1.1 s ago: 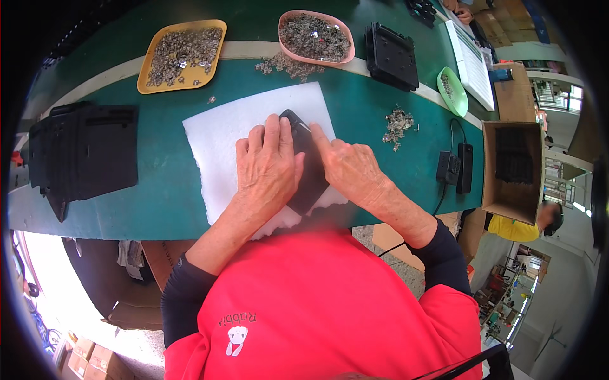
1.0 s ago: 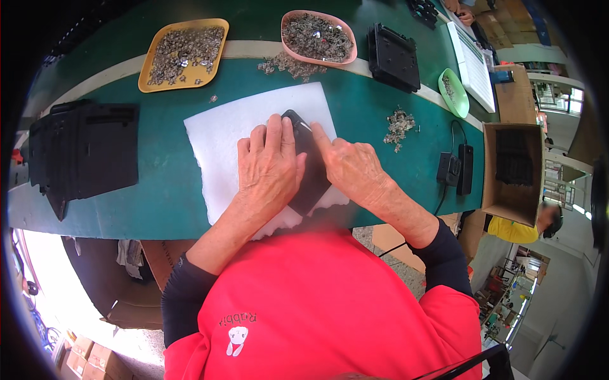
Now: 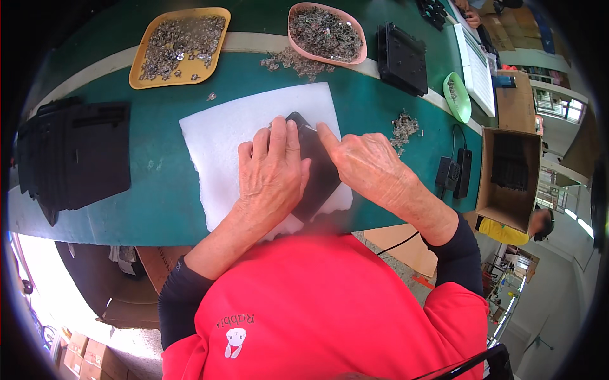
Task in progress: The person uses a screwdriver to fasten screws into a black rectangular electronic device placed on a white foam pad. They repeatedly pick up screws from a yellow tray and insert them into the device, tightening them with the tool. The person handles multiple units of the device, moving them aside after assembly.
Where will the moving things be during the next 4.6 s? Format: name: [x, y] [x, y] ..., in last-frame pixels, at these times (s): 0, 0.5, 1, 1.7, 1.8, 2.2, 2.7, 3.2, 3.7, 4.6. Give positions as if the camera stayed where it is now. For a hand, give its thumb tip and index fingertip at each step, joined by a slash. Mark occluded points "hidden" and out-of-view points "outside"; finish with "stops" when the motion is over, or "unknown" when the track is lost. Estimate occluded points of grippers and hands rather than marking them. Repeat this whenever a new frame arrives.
small screwdriver: [319, 135] [320, 131] [315, 131] [310, 128] [309, 128] [305, 124] [310, 124] [315, 123] [311, 122] [318, 127]
right hand: [342, 155]/[331, 129] [340, 146]/[331, 134] [332, 143]/[319, 126] [332, 146]/[314, 124] [331, 148]/[315, 125] [315, 140]/[319, 140] [325, 120]/[321, 123] [331, 130]/[313, 122] [338, 135]/[324, 130] [324, 139]/[324, 136]

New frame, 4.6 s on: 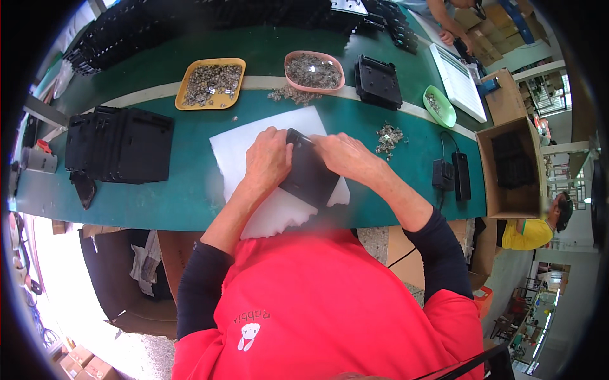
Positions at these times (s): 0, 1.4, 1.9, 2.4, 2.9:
black rectangular device casing: [304, 170] [289, 180] stops
small screwdriver: [315, 142] [283, 125] [282, 131] [293, 122] [302, 117]
left hand: [289, 146]/[286, 135] [223, 94]/[221, 88] [224, 91]/[224, 88] [271, 98]/[271, 97] [279, 104]/[278, 105]
right hand: [320, 150]/[321, 150] [293, 135]/[291, 135] [294, 134]/[296, 137] [297, 131]/[299, 129] [297, 123]/[295, 122]

